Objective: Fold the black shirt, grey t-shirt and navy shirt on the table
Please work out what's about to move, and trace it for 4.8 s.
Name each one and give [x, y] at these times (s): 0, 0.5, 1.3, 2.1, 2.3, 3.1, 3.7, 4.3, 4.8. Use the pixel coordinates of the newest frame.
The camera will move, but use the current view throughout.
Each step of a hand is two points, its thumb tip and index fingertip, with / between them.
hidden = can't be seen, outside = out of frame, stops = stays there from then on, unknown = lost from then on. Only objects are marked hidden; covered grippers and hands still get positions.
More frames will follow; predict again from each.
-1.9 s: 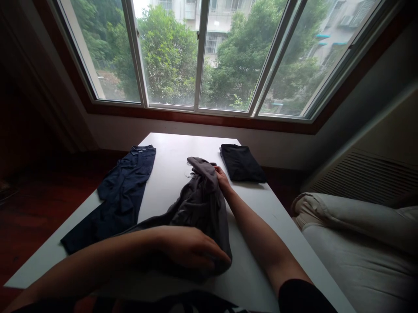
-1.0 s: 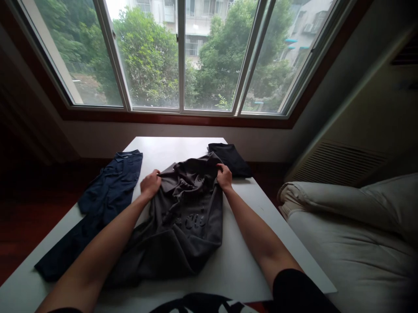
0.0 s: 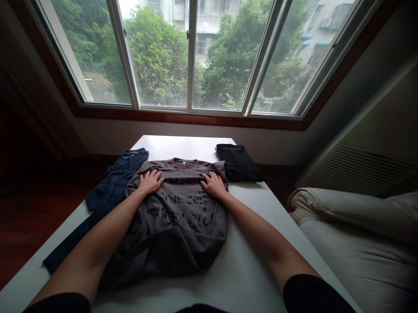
grey t-shirt with black lettering: [178, 217] [175, 214] [176, 210] [179, 212] [181, 206] [181, 198] [178, 197] [178, 195] [181, 208]
left hand: [164, 179]/[161, 173] [146, 173]/[142, 167] [112, 166]/[106, 163] [170, 164]/[165, 160] [171, 161]/[166, 157] [171, 159]/[166, 154] [168, 166]/[166, 160] [155, 241]/[167, 226] [119, 297]/[142, 289]
right hand: [201, 183]/[203, 175] [207, 172]/[203, 165] [249, 156]/[250, 153] [192, 165]/[195, 160] [192, 161]/[195, 156] [196, 159]/[198, 155] [190, 170]/[189, 166] [195, 238]/[189, 235] [254, 266]/[252, 269]

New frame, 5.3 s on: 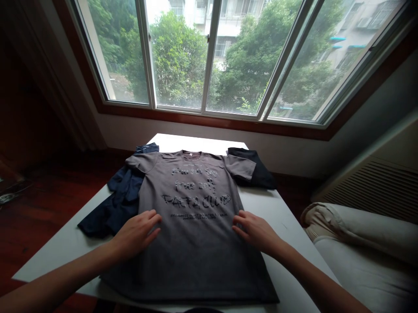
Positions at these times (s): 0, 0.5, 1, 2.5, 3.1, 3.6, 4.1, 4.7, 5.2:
left hand: [158, 231]/[161, 227] [131, 243]/[141, 228] [106, 263]/[119, 268] [181, 168]/[178, 161] [184, 163]/[184, 158] [186, 159]/[184, 154] [186, 157]/[182, 153] [186, 155]/[182, 151] [182, 157]/[180, 153]
right hand: [235, 228]/[236, 229] [250, 237]/[246, 225] [268, 272]/[264, 272] [205, 170]/[209, 164] [200, 165]/[202, 160] [200, 162]/[203, 157] [201, 160]/[204, 156] [201, 157]/[204, 153] [220, 161]/[221, 158]

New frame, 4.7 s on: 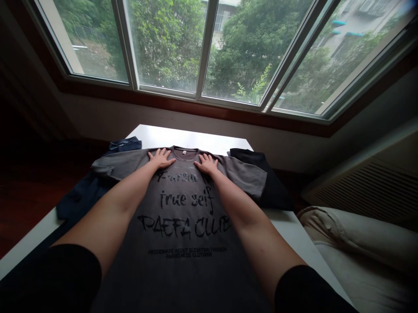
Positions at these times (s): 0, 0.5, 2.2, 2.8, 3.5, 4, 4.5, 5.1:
grey t-shirt with black lettering: [184, 230] [185, 228] [184, 241] [183, 242] [183, 239] [184, 237] [184, 229] [185, 233]
left hand: [176, 159]/[171, 151] [170, 163]/[167, 156] outside outside outside outside outside/[234, 312] [110, 163]/[89, 166]
right hand: [195, 162]/[199, 155] [220, 169]/[221, 163] [257, 163]/[259, 161] [214, 161]/[215, 161] [218, 173]/[218, 168] [213, 170]/[215, 164] [212, 172]/[213, 165] [217, 178]/[218, 180]

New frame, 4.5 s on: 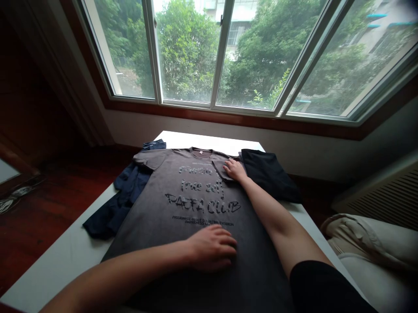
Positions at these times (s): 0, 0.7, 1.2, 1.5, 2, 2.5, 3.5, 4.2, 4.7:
left hand: [229, 264]/[236, 256] [146, 156]/[132, 159] unknown
right hand: [224, 167]/[225, 162] [227, 172]/[229, 173] [229, 172]/[230, 174] [229, 172]/[230, 173] [229, 172]/[229, 172] [229, 172]/[229, 172] [228, 173]/[227, 169] stops

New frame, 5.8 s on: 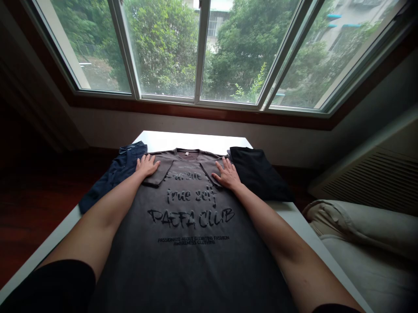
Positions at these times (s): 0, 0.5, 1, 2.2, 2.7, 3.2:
grey t-shirt with black lettering: [191, 226] [190, 226] [190, 228] [183, 232] [171, 239] [164, 239]
left hand: [159, 162]/[155, 157] [183, 187]/[183, 177] [252, 299]/[256, 261] outside outside outside
right hand: [213, 174]/[216, 164] [215, 167]/[219, 162] [224, 162]/[224, 160] [224, 162]/[220, 161] [203, 149]/[200, 147] [180, 159]/[178, 156]

